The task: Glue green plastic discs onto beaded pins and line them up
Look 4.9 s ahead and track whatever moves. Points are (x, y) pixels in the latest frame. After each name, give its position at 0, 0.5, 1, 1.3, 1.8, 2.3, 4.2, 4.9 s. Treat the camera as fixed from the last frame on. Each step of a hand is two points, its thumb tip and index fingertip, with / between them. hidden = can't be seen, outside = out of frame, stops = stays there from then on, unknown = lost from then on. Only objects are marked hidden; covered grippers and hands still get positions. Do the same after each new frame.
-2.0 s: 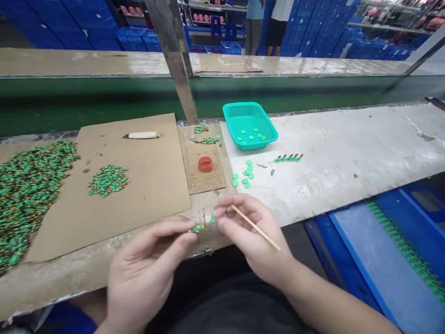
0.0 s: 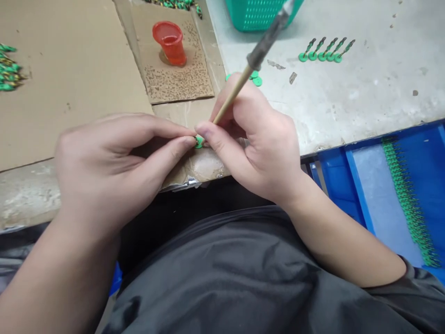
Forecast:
wooden glue applicator with needle tip: (247, 72) (232, 79) (231, 76) (234, 54) (206, 46) (218, 54) (328, 146) (390, 145)
green plastic disc: (200, 141) (198, 146) (198, 143) (197, 144) (199, 146) (199, 146) hidden (336, 59)
green and gold beaded pin: (195, 139) (194, 140) (193, 141) (191, 140) (193, 143) (194, 142) hidden (346, 42)
left hand: (191, 138)/(193, 136) (190, 138)/(193, 138) (188, 141)/(194, 140) (192, 145)/(191, 137) (191, 141)/(191, 144) (192, 142)/(190, 145) unknown
right hand: (198, 124)/(200, 127) (192, 126)/(186, 129) (191, 114)/(193, 123) (199, 118)/(212, 134) (178, 119)/(204, 141) (183, 116)/(203, 138) (311, 148)/(305, 162) (373, 144)/(368, 156)

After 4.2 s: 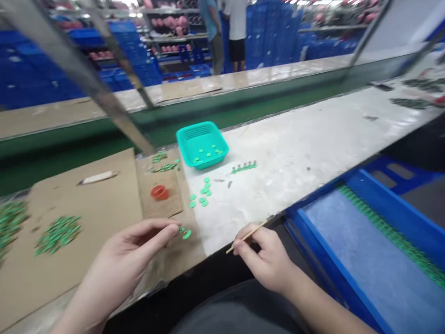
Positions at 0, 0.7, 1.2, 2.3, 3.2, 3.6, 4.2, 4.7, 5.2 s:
wooden glue applicator with needle tip: (249, 234) (294, 219) (292, 215) (212, 204) (155, 171) (157, 171) (157, 171) (162, 215) (170, 236)
green plastic disc: hidden hidden hidden (163, 248) (167, 246) (168, 246) (171, 246) (174, 244) (175, 243)
right hand: (237, 239)/(236, 250) (279, 223)/(280, 232) (282, 223)/(279, 196) (196, 213)/(200, 214) (143, 186)/(153, 194) (147, 186)/(155, 194) (147, 187)/(154, 194) (148, 225)/(149, 232) (153, 245)/(154, 254)

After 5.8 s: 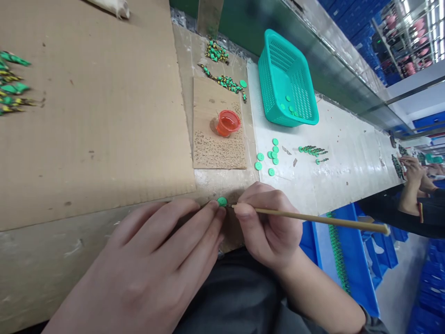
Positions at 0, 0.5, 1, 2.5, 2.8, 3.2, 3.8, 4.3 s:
wooden glue applicator with needle tip: (306, 217) (299, 213) (307, 206) (297, 193) (292, 190) (304, 184) (294, 225) (256, 234)
green plastic disc: (222, 201) (221, 201) (223, 202) (222, 202) (222, 202) (222, 202) (242, 214) (227, 236)
left hand: (200, 251)/(221, 230) (202, 254)/(224, 226) (205, 252)/(224, 226) (201, 249)/(224, 228) (202, 251)/(224, 230) (204, 249)/(227, 227) (217, 235)/(233, 222) (193, 254)/(201, 233)
right hand: (235, 210)/(241, 222) (232, 207)/(239, 223) (241, 202)/(244, 215) (236, 199)/(241, 211) (236, 198)/(238, 208) (255, 191)/(252, 199) (260, 207)/(254, 213) (234, 218)/(229, 227)

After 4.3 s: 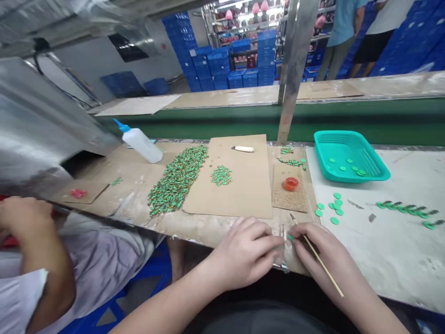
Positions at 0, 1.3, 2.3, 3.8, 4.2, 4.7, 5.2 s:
wooden glue applicator with needle tip: (316, 255) (348, 269) (332, 216) (346, 220) (367, 227) (349, 220) (351, 222)
green plastic disc: (290, 238) (312, 235) (302, 230) (305, 233) stops
green and gold beaded pin: hidden (297, 255) (299, 226) (302, 231) stops
left hand: (272, 245)/(277, 237) (297, 258)/(299, 250) (295, 226)/(297, 226) (301, 233)/(302, 232) (299, 231)/(297, 226) (301, 231)/(303, 230) (301, 231)/(302, 228)
right hand: (298, 237)/(294, 241) (300, 269)/(308, 254) (328, 231)/(325, 234) (329, 232)/(327, 240) (324, 236)/(331, 247) (309, 229)/(317, 244) (311, 231)/(314, 242)

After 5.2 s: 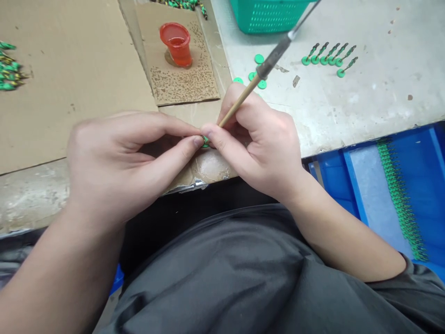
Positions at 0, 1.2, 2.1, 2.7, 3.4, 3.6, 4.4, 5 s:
wooden glue applicator with needle tip: (259, 76) (278, 70) (235, 62) (192, 66) (233, 69) (231, 77) (269, 77) (244, 103)
left hand: (198, 136)/(201, 132) (198, 136)/(204, 139) (199, 142)/(201, 143) (199, 139)/(197, 144) (199, 140)/(198, 145) (197, 140)/(194, 147) (202, 142)/(206, 141) (200, 141)/(201, 146)
right hand: (205, 126)/(213, 141) (213, 113)/(226, 138) (190, 128)/(207, 145) (189, 123)/(201, 147) (194, 124)/(206, 147) (194, 127)/(202, 147) (212, 117)/(232, 147) (199, 133)/(203, 149)

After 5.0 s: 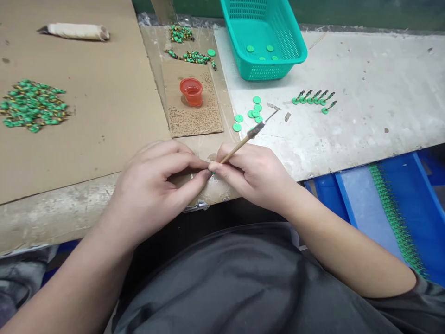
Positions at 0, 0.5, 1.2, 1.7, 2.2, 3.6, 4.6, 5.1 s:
wooden glue applicator with needle tip: (245, 140) (277, 132) (295, 154) (295, 154) (293, 153) (346, 195) (374, 186) (373, 182)
green plastic disc: (213, 169) (212, 169) (213, 188) (206, 164) (207, 178) (323, 123) (315, 107) (315, 107)
green and gold beaded pin: (210, 166) (209, 166) (202, 177) (203, 161) (201, 170) (331, 114) (320, 101) (320, 101)
left hand: (207, 169)/(208, 172) (205, 171)/(209, 168) (205, 171)/(210, 180) (200, 167)/(208, 160) (208, 156)/(197, 165) (349, 108)/(313, 119) (283, 85)/(271, 89) (257, 103)/(246, 105)
right hand: (207, 165)/(209, 175) (230, 153)/(240, 169) (257, 161)/(259, 180) (257, 161)/(260, 180) (257, 160)/(259, 179) (329, 196)/(317, 202) (375, 187)/(340, 189) (371, 201)/(348, 165)

